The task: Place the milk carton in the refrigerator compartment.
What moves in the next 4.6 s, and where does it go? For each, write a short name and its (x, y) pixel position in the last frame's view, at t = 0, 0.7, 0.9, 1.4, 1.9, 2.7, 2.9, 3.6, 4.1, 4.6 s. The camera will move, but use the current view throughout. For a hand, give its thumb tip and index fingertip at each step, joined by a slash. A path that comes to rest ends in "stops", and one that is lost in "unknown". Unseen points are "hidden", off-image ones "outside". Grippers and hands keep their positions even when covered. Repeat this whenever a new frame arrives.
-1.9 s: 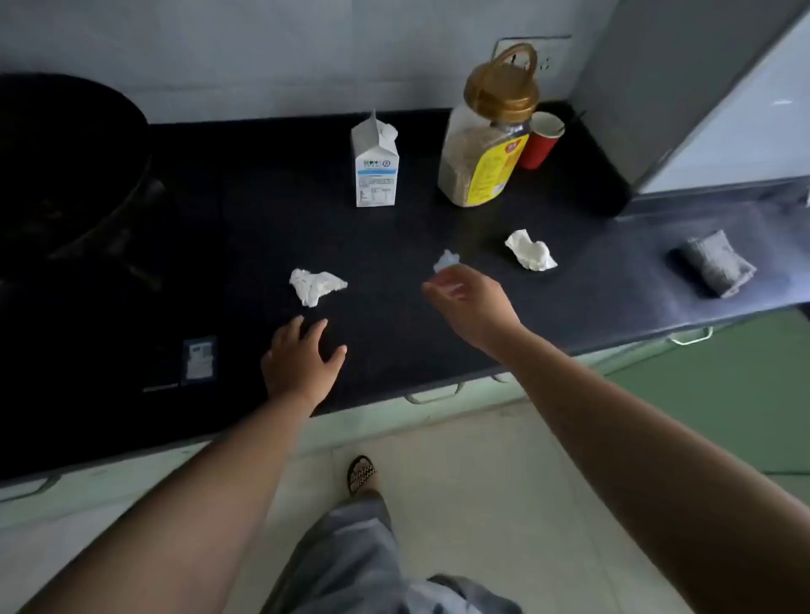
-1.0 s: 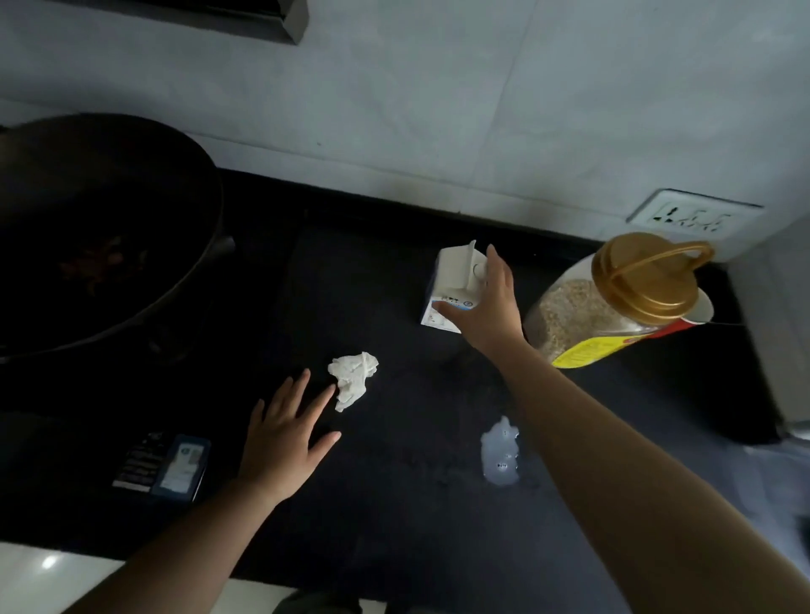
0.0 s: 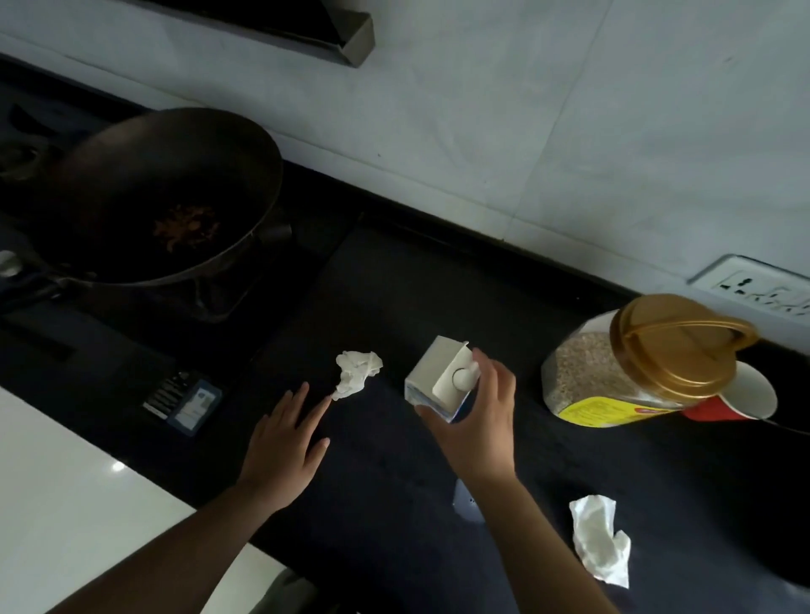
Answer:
white and blue milk carton: (440, 379) (389, 472) (318, 536) outside outside hidden hidden hidden hidden hidden
left hand: (327, 443)/(326, 401) (299, 537)/(292, 476) (208, 597)/(196, 550) outside unknown
right hand: (420, 410)/(470, 352) (370, 479)/(402, 421) (275, 556)/(303, 475) outside outside unknown

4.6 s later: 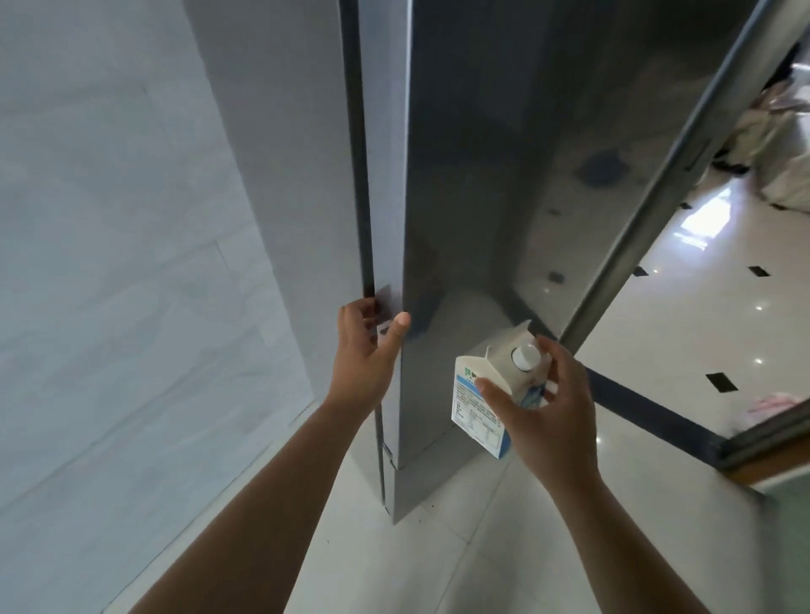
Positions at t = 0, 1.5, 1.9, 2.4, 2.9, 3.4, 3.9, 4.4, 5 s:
white and blue milk carton: (497, 387) outside outside outside (568, 178) (484, 90) (475, 97) stops
grey refrigerator door: (532, 190) outside (659, 107) stops
left hand: (408, 314)/(383, 300) outside outside (809, 264)/outside (471, 154)/(461, 129) (431, 163)/(416, 164) (430, 164)/(411, 168) (429, 167)/(414, 168) (607, 124)/(604, 124)
right hand: (480, 384)/(530, 337) outside outside outside (568, 165)/(597, 123) (480, 71)/(501, 41) (475, 86)/(492, 54) (471, 98)/(493, 59) (707, 113)/(723, 88)

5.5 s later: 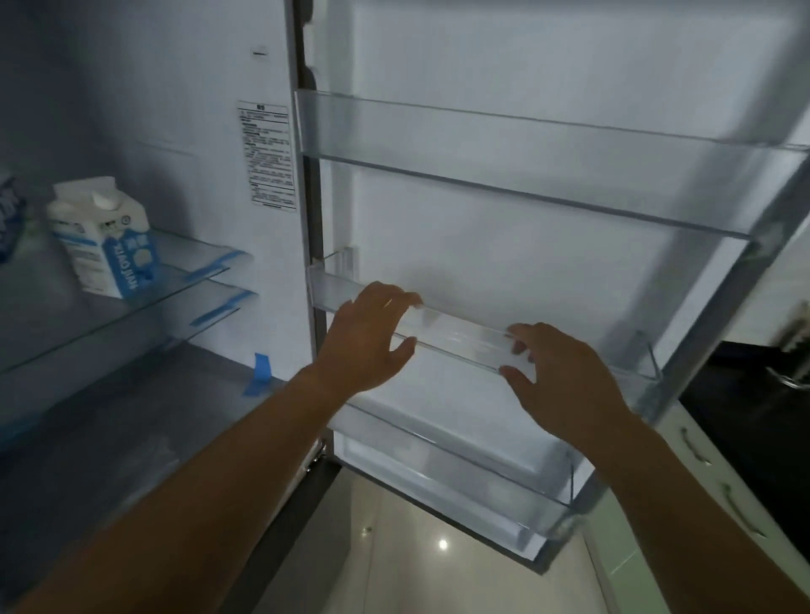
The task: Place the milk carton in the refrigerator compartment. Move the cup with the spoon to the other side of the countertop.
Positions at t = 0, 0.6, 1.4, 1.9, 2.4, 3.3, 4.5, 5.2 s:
grey refrigerator door: (532, 266) (532, 266) (544, 401) (55, 513) (0, 334) outside hidden hidden
left hand: (415, 338)/(416, 304) (462, 408)/(458, 348) (343, 544)/(323, 470) outside outside outside unknown
right hand: (501, 366)/(503, 334) (725, 470)/(731, 400) (623, 609)/(690, 495) outside outside outside unknown

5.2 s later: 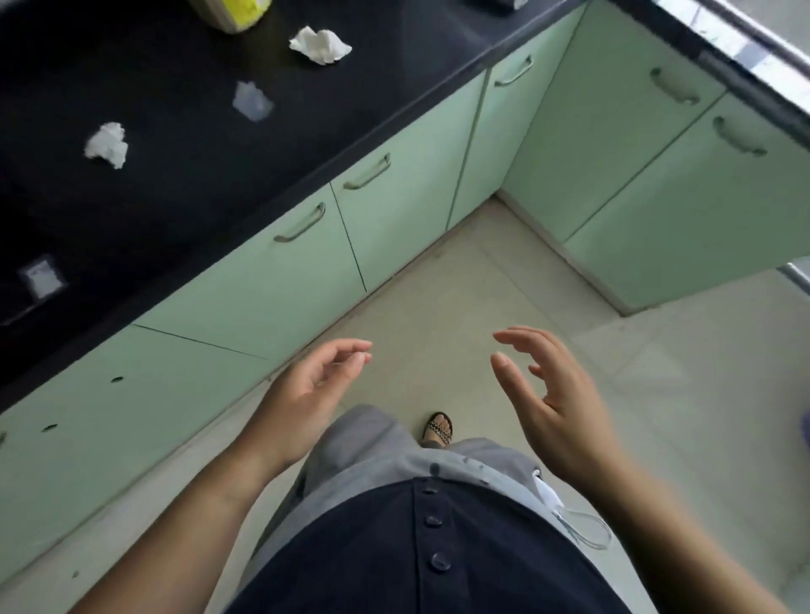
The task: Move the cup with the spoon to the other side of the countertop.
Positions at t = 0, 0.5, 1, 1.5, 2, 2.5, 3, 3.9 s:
left hand: (367, 351)/(379, 348) (203, 112)/(225, 116) (177, 6)/(187, 16) outside outside outside outside outside
right hand: (497, 354)/(489, 337) (297, 73)/(308, 86) outside outside outside outside outside outside

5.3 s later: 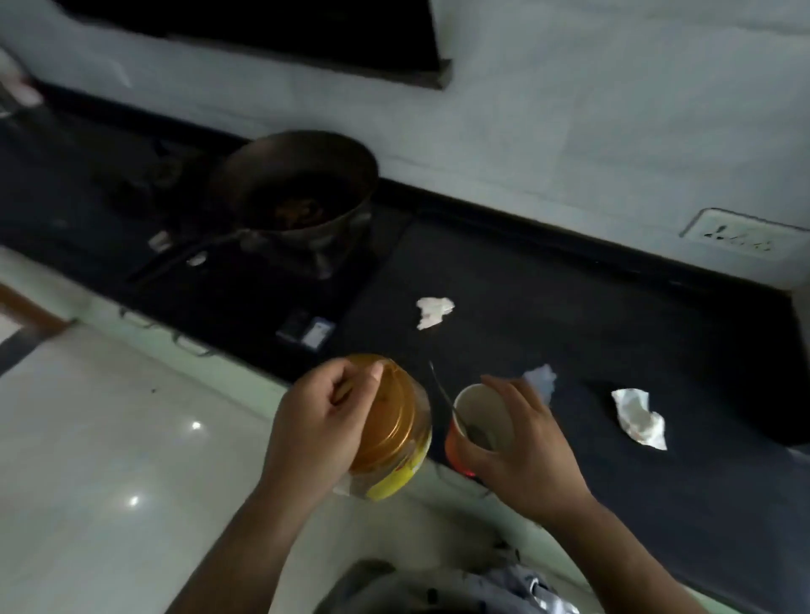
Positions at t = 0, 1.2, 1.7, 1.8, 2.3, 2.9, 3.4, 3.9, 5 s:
plastic jar with gold lid and yellow label: (383, 428) outside outside outside outside outside outside outside outside
red paper cup: (477, 428) outside outside outside outside outside outside outside (54, 87)
metal spoon: (449, 400) outside outside outside outside outside outside outside (45, 75)
left hand: (380, 365)/(379, 384) outside outside outside outside outside outside outside outside
right hand: (445, 436)/(477, 369) outside outside outside outside outside outside outside (41, 88)/(71, 80)

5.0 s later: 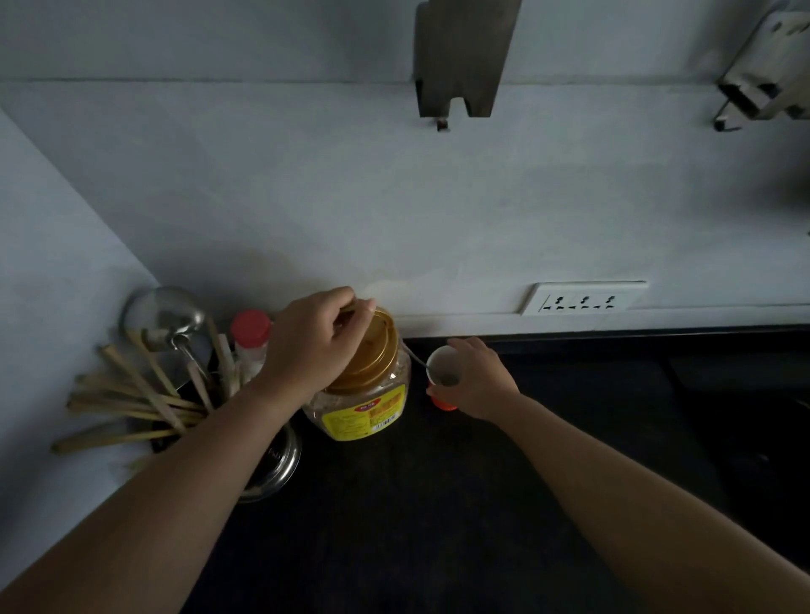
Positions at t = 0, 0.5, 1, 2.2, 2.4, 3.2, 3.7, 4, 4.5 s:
metal spoon: (419, 361) (421, 380) (418, 381) (323, 403) (239, 428) (51, 454) (173, 418) (186, 411) (132, 611)
left hand: (373, 297)/(348, 327) (372, 299)/(353, 324) (372, 296)/(360, 321) (290, 475)/(287, 446) (190, 517)/(202, 511) (84, 427)/(93, 450) (200, 411)/(196, 422) (216, 411)/(204, 399) outside/(362, 557)
right hand: (427, 390)/(447, 341) (429, 404)/(449, 344) (427, 386)/(432, 349) (348, 358)/(343, 370) (285, 369)/(279, 364) (323, 385)/(317, 351) (327, 394)/(323, 357) (328, 394)/(322, 351) (460, 603)/(465, 520)

